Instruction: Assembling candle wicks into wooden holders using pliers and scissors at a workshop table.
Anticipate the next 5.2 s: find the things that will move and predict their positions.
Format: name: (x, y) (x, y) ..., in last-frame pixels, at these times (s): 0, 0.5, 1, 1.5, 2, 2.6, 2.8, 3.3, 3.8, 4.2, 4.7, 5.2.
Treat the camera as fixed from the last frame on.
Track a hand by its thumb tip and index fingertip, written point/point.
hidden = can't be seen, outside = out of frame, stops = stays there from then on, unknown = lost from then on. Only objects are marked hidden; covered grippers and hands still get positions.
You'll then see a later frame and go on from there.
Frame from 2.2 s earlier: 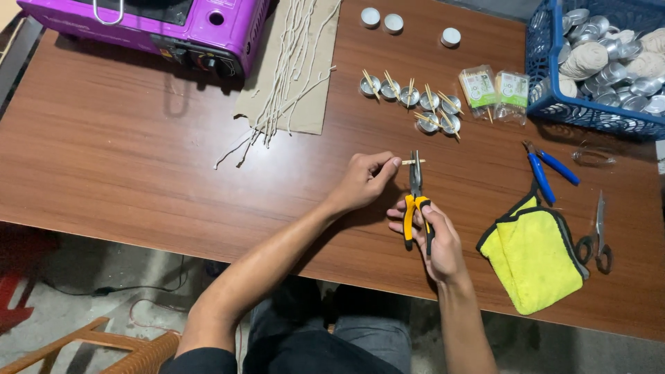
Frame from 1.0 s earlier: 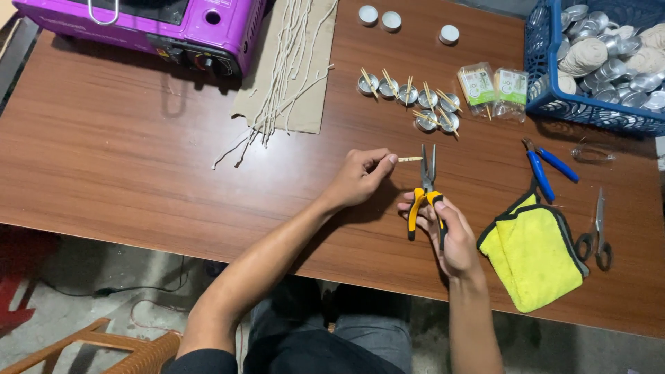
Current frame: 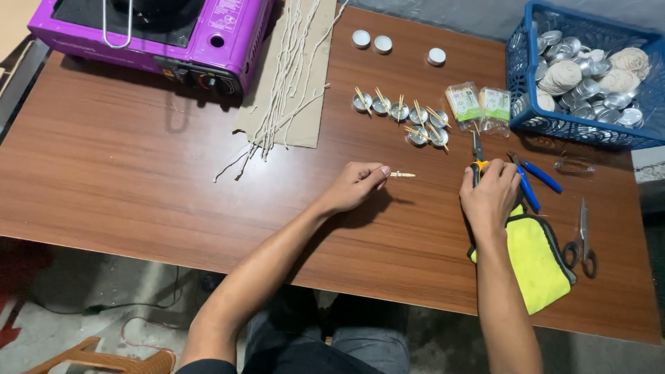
wooden wick holder with wick: (399, 175) (405, 186) (402, 186) (405, 185) (404, 182) (397, 168) (399, 169) (398, 168) (394, 166) (391, 158) (388, 155) (403, 181)
aluminium tealight cup: hidden hidden hidden hidden hidden hidden hidden hidden hidden (535, 109) (424, 168) (424, 169)
left hand: (388, 171)/(378, 189) (392, 181)/(381, 199) (393, 180)/(383, 198) (395, 181)/(385, 199) (392, 179)/(389, 195) (383, 165)/(381, 185) (385, 166)/(382, 188) (384, 166)/(381, 186) (381, 164)/(377, 184) (378, 158)/(381, 179) (372, 154)/(375, 173) (390, 176)/(386, 193)
right hand: (470, 172)/(487, 173) (411, 192)/(412, 186) (408, 190)/(408, 187) (414, 187)/(414, 186) (416, 185)/(414, 183) (590, 127)/(590, 126) (601, 108)/(595, 110) (586, 102)/(593, 102) (597, 106)/(583, 111) (525, 122)/(534, 108) (417, 178)/(424, 165) (417, 184)/(415, 177)

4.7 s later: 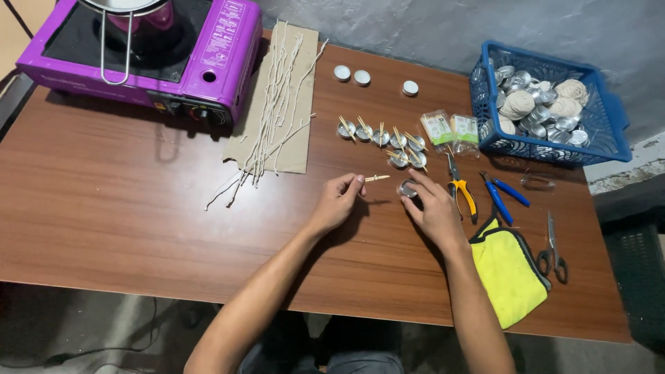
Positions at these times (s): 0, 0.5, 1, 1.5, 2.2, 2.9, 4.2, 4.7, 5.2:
wooden wick holder with wick: (375, 178) (390, 201) (414, 183) (411, 186) (412, 184) (403, 183) (385, 158) stops
aluminium tealight cup: (408, 189) (409, 190) (409, 190) (409, 190) (409, 190) (400, 189) (381, 161) stops
left hand: (360, 177)/(364, 195) (378, 197)/(375, 213) (370, 182)/(372, 207) (374, 186)/(372, 206) (367, 178)/(369, 199) (290, 144)/(311, 163) (300, 144)/(315, 161) stops
right hand: (403, 198)/(408, 186) (403, 204)/(401, 198) (431, 193)/(428, 192) (426, 195)/(426, 194) (409, 200)/(426, 184) (397, 197)/(413, 189) (380, 172)/(398, 170) stops

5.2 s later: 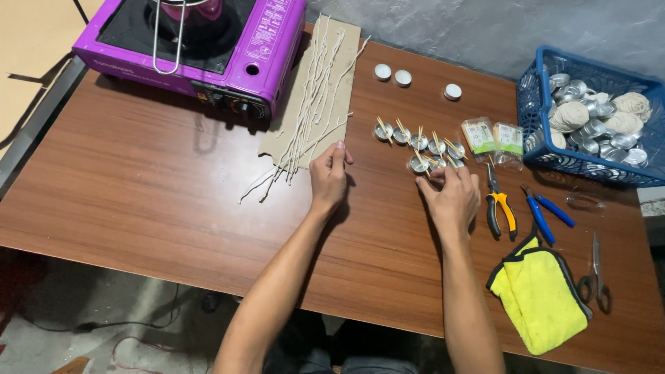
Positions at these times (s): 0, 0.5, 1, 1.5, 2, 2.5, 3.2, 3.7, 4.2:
black-handled scissors: (595, 273) (595, 273) (595, 273) (595, 273) (595, 273) (595, 273) (595, 273) (594, 276) (596, 292)
left hand: (343, 144)/(354, 165) (343, 145)/(351, 164) (343, 145)/(352, 165) (344, 143)/(354, 165) (344, 145)/(351, 166) (343, 145)/(351, 165) (340, 146)/(349, 166) (333, 148)/(343, 166) (322, 150)/(317, 130)
right hand: (419, 182)/(436, 180) (425, 177)/(431, 177) (421, 176)/(434, 176) (413, 174)/(431, 175) (443, 183)/(453, 179) (439, 179)/(451, 179) (478, 196)/(488, 201) (598, 279)/(610, 285) (588, 297)/(606, 312)

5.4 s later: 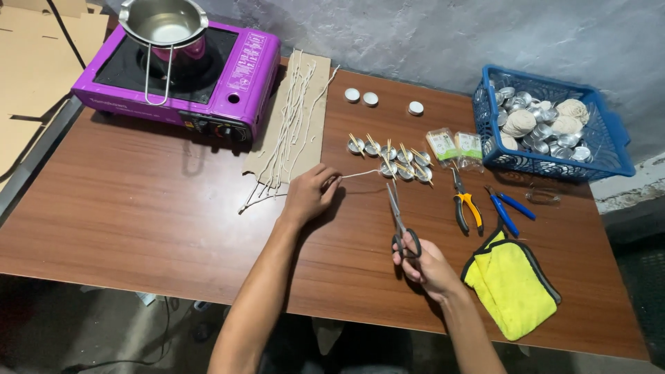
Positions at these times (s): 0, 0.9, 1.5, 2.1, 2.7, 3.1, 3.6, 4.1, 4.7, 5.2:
black-handled scissors: (400, 225) (385, 217) (385, 217) (385, 216) (384, 219) (395, 220) (562, 237) (553, 242) (550, 237) (550, 237)
long white wick string: (310, 187) (316, 191) (317, 193) (317, 192) (311, 191) (307, 186) (276, 171) stops
left hand: (337, 183)/(338, 178) (343, 192)/(346, 188) (344, 193)/(345, 194) (346, 193)/(345, 196) (346, 193)/(348, 193) (338, 180)/(340, 179) (301, 154)/(299, 154) (298, 153)/(296, 153) (301, 153)/(300, 152) (305, 156)/(304, 156)
right hand: (404, 230)/(394, 247) (384, 222)/(378, 238) (383, 222)/(381, 240) (382, 223)/(384, 242) (379, 227)/(383, 242) (392, 229)/(392, 243) (557, 251)/(560, 259) (550, 258)/(565, 257) (569, 239)/(567, 240) (378, 195)/(368, 191)

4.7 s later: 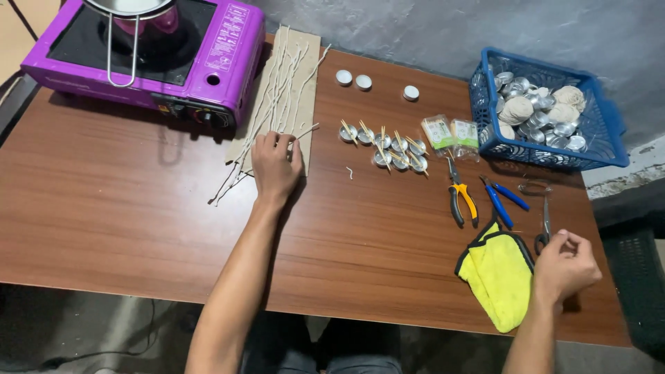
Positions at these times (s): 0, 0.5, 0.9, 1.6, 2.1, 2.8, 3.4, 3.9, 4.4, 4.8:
short white wick piece: (350, 172) (350, 172) (369, 182) (371, 188) (370, 191) (367, 191) (368, 192) (369, 191) (375, 186) (384, 184)
left hand: (294, 142)/(293, 141) (298, 145)/(297, 145) (303, 147)/(302, 146) (364, 194)/(365, 187) (364, 195)/(363, 191) (365, 195)/(360, 193) (364, 194)/(362, 192) (365, 192)/(362, 191) (362, 186)/(359, 184) (352, 178)/(350, 177)
right hand: (568, 233)/(566, 233) (375, 187)/(365, 183) (369, 183)/(373, 183) (376, 189)/(373, 185) (371, 194)/(370, 189) (370, 193)/(368, 190) (370, 194)/(369, 192) (370, 193)/(369, 189) (377, 186)/(376, 184) (387, 188)/(384, 183)

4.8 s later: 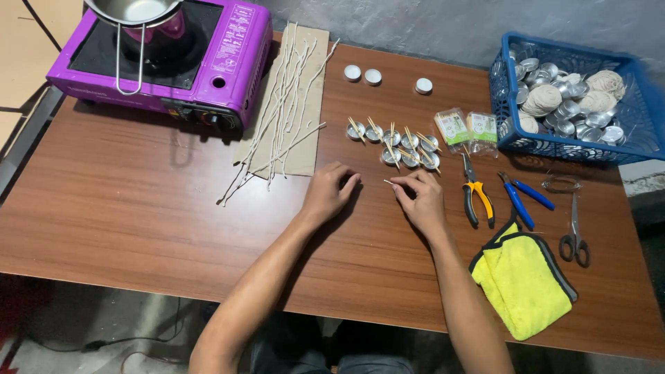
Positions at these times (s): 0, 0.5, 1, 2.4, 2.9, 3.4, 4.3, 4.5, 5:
single wooden toothpick: hidden hidden hidden hidden (462, 143) (428, 177) (416, 196) stops
right hand: (395, 187)/(392, 182) (395, 187)/(394, 179) (431, 169)/(428, 167) (459, 145)/(460, 144) (466, 153)/(467, 151) (436, 184)/(437, 181) (478, 186)/(488, 178) (474, 161)/(476, 151) (460, 136)/(459, 130)

